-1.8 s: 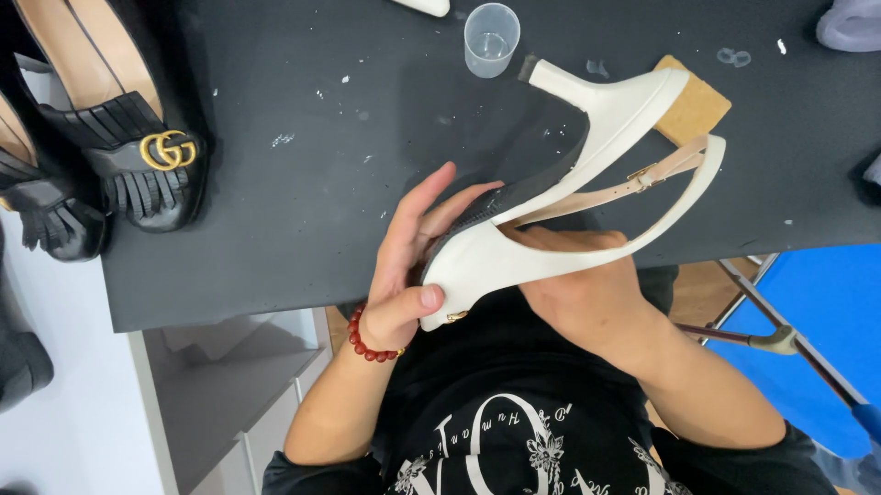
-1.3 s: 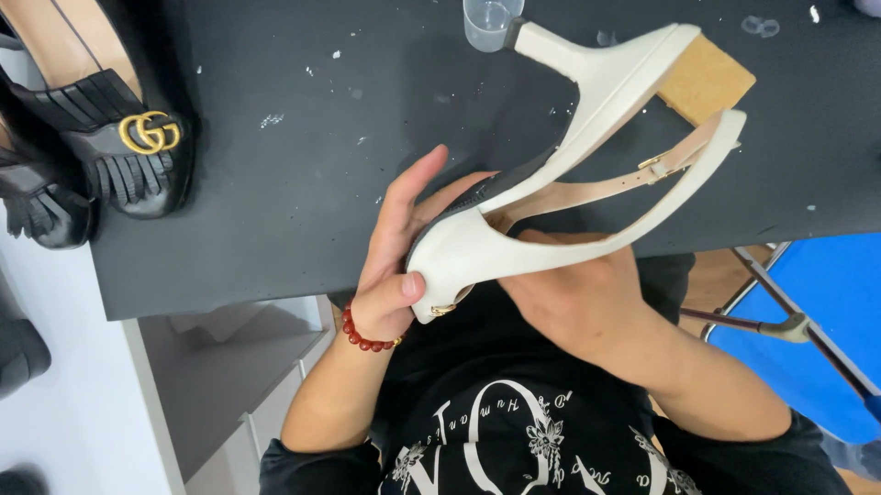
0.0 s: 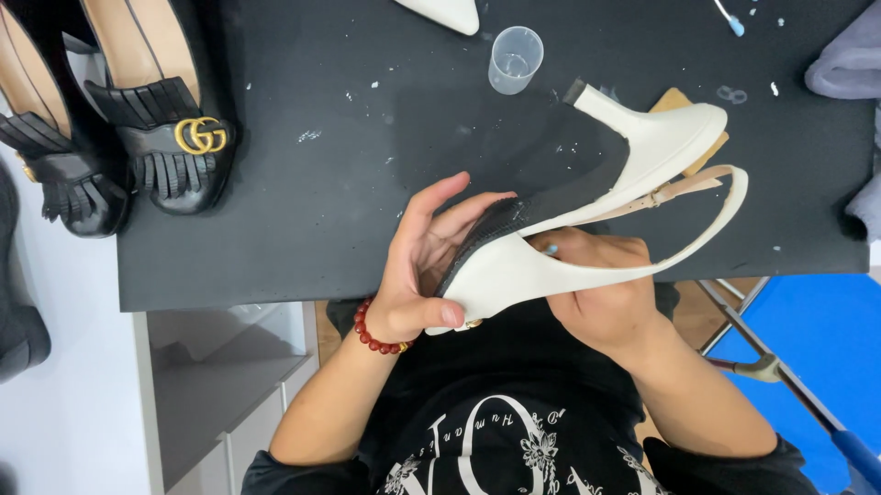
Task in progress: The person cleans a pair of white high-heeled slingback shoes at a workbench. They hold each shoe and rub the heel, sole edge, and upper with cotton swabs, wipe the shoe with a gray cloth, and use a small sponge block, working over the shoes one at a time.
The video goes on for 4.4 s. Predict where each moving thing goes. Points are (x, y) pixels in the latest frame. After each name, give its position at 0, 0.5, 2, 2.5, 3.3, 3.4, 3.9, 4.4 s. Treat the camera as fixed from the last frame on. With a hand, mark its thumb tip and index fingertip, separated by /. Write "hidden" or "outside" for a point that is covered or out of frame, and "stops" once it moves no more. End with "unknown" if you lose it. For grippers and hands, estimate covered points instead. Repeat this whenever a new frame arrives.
white slingback high-heeled shoe: (578, 227) (576, 226) (645, 396) (631, 453) (639, 388) (641, 374) (642, 355) (660, 328)
blue-tipped cotton swab: (553, 252) (547, 255) hidden hidden (589, 379) hidden hidden hidden
left hand: (459, 314)/(463, 172) (459, 318)/(460, 174) (444, 427)/(469, 229) (432, 462)/(489, 292) (426, 442)/(476, 213) (426, 438)/(485, 210) (445, 422)/(501, 210) (476, 406)/(510, 192)
right hand: (534, 262)/(529, 245) (520, 260)/(531, 261) (534, 329)/(535, 309) (550, 386)/(551, 351) (566, 340)/(559, 319) (560, 350)/(557, 323) (543, 358)/(536, 333) (550, 353)/(542, 325)

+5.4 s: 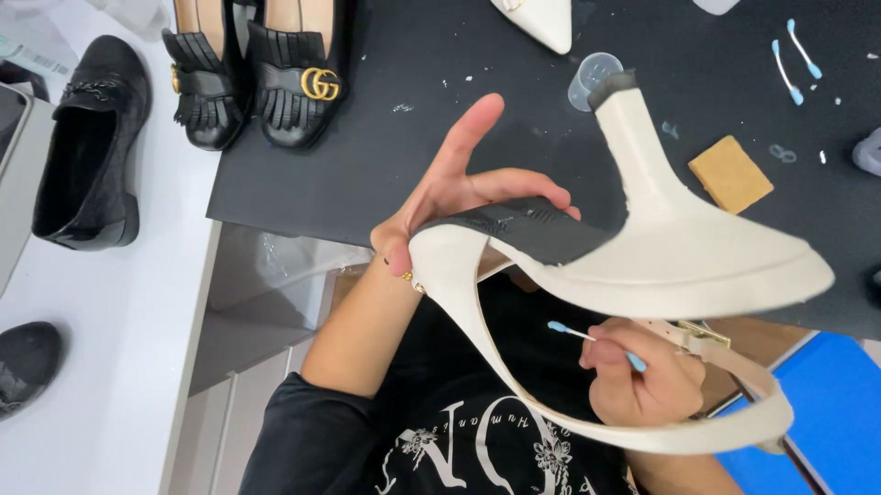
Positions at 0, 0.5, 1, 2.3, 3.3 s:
white slingback high-heeled shoe: (592, 275) (495, 177) (610, 264) (630, 196) (569, 172)
blue-tipped cotton swab: (596, 341) (574, 365) (624, 398) hidden (628, 237)
left hand: (399, 277)/(496, 97) (355, 249)/(492, 119) (387, 263)/(499, 203) (524, 235)/(569, 170) (467, 249)/(501, 167)
right hand: (611, 338)/(608, 327) (574, 349)/(585, 341) (590, 354)/(602, 335) (585, 234)/(586, 214) (595, 241)/(591, 227)

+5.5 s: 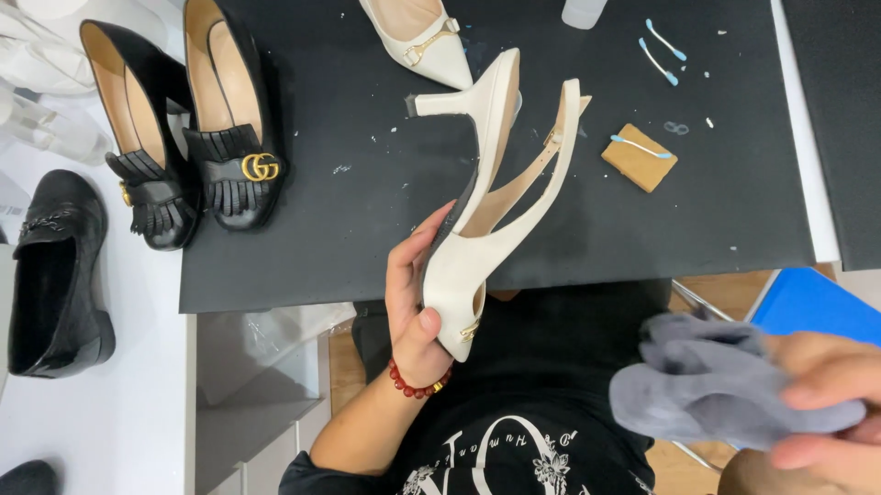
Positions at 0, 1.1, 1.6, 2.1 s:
white slingback high-heeled shoe: (482, 213) (475, 211) (551, 247) (532, 248)
gray cloth: hidden (597, 335) (654, 302) (654, 302)
left hand: (432, 314)/(432, 230) (419, 300)/(427, 225) (489, 314)/(493, 240) (485, 294)/(489, 240)

